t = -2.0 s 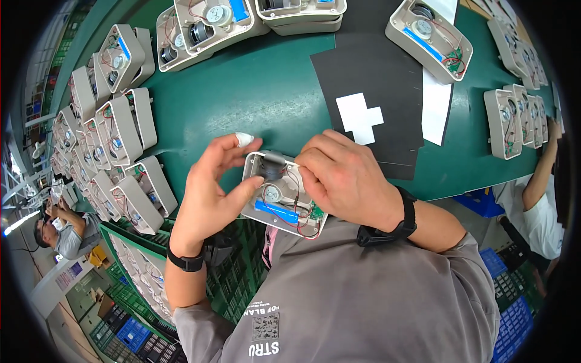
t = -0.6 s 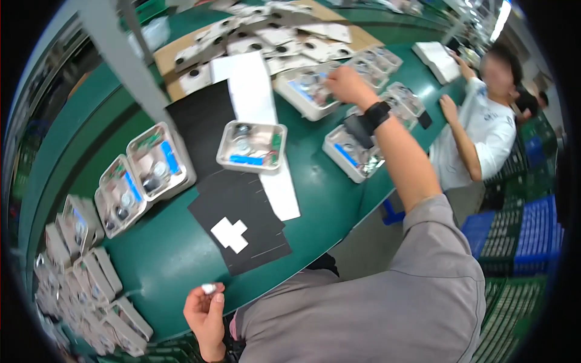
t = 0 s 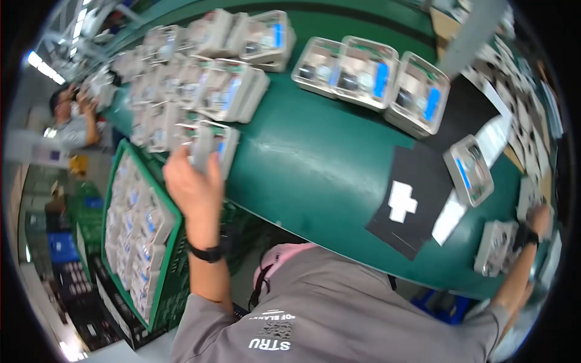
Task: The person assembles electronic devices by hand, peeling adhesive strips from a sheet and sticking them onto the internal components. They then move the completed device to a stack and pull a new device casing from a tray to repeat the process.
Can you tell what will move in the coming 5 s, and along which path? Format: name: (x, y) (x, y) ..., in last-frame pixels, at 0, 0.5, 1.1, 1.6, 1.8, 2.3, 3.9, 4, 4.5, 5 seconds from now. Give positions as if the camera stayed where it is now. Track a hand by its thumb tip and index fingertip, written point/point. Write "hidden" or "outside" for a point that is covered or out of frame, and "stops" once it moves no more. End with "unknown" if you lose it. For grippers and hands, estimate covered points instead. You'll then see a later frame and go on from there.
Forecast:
beige device casing with blue battery: (529, 200) (519, 193) stops
beige device casing with blue battery: (192, 145) (183, 146) (181, 159) (257, 172) (326, 197) (349, 196) (337, 194) stops
black adhesive strip: hidden hidden hidden hidden (407, 220) (404, 211) (350, 207) (348, 204) stops
left hand: (210, 158)/(190, 151) (187, 159)/(174, 146) (175, 172)/(165, 157) (252, 213)/(250, 203) (304, 226)/(313, 219) (343, 216)/(350, 175) (339, 211)/(331, 195) (338, 211)/(330, 192) stops
right hand: (540, 199)/(543, 200) (403, 211)/(405, 199) (392, 212)/(395, 210) (394, 217)/(398, 215) (400, 221)/(404, 220) (410, 213)/(409, 211) (368, 201)/(367, 198) (358, 207)/(359, 203) (354, 204)/(355, 198) (354, 203)/(356, 195)

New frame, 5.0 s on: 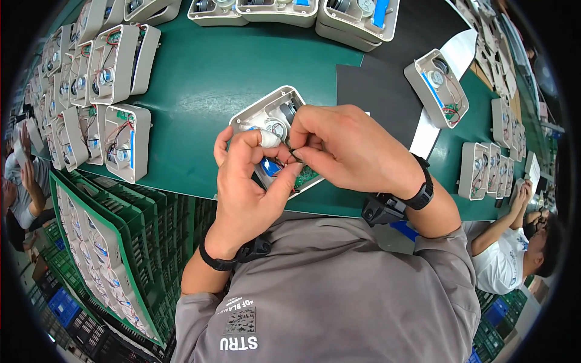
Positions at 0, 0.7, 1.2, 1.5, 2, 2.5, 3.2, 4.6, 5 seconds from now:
beige device casing with blue battery: (277, 143) (280, 144) (281, 143) (281, 142) (278, 142) (279, 143) (282, 143) (285, 150) (294, 163)
black adhesive strip: (293, 152) (293, 150) (293, 153) (292, 155) (291, 158) (291, 157) (292, 162) (289, 166) (289, 176)
left hand: (292, 163)/(271, 139) (288, 160)/(278, 145) (290, 159)/(278, 148) (285, 159)/(269, 145) (279, 162)/(259, 136) (287, 166)/(264, 141) (282, 165)/(267, 152) (278, 179)/(266, 155) (260, 126)/(239, 92)
right hand: (304, 150)/(304, 140) (308, 150)/(306, 142) (307, 156)/(300, 148) (303, 156)/(297, 148) (300, 156)/(299, 148) (303, 159)/(297, 149) (308, 161)/(304, 156) (321, 157)/(318, 148) (320, 151)/(319, 142)

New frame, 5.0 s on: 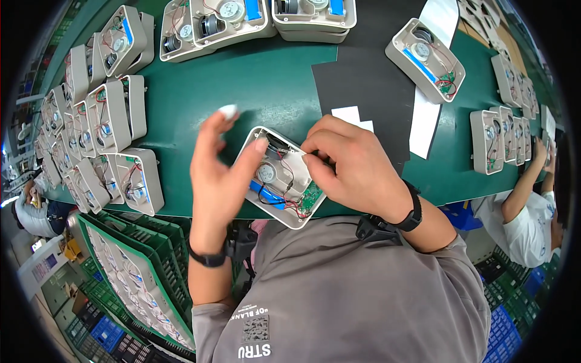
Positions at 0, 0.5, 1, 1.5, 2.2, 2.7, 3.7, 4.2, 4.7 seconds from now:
beige device casing with blue battery: (281, 178) (285, 176) (291, 176) (490, 64) (497, 66) (502, 72) stops
beige device casing with blue battery: (139, 181) (139, 181) (139, 181) (139, 181) (137, 177) (223, 153) (257, 141) (257, 141) (262, 139)
left hand: (252, 144)/(224, 117) (276, 141)/(267, 123) (266, 135)/(260, 118) (248, 180)/(244, 161) (156, 175)/(140, 172) (229, 188)/(229, 181) (279, 166)/(247, 146) (282, 149)/(230, 130) (239, 145)/(222, 124)
right hand: (315, 156)/(312, 148) (311, 156)/(313, 155) (296, 214)/(293, 147) (487, 84)/(502, 65) (493, 61)/(502, 58) (356, 163)/(355, 155) (382, 147)/(385, 146) (379, 180)/(385, 178) (380, 171)/(386, 168)

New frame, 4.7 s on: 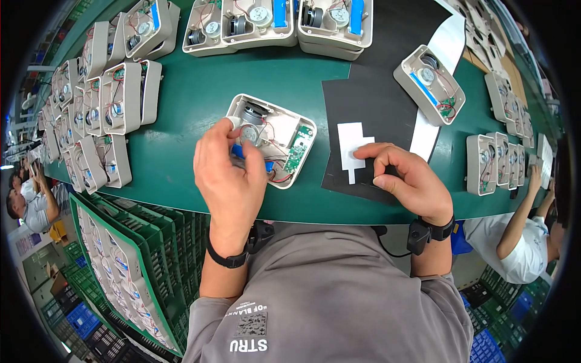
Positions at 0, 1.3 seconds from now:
black adhesive strip: (372, 169) (367, 156)
left hand: (246, 145)/(233, 122) (278, 157)/(264, 134)
right hand: (377, 183)/(384, 180) (367, 163)/(371, 158)

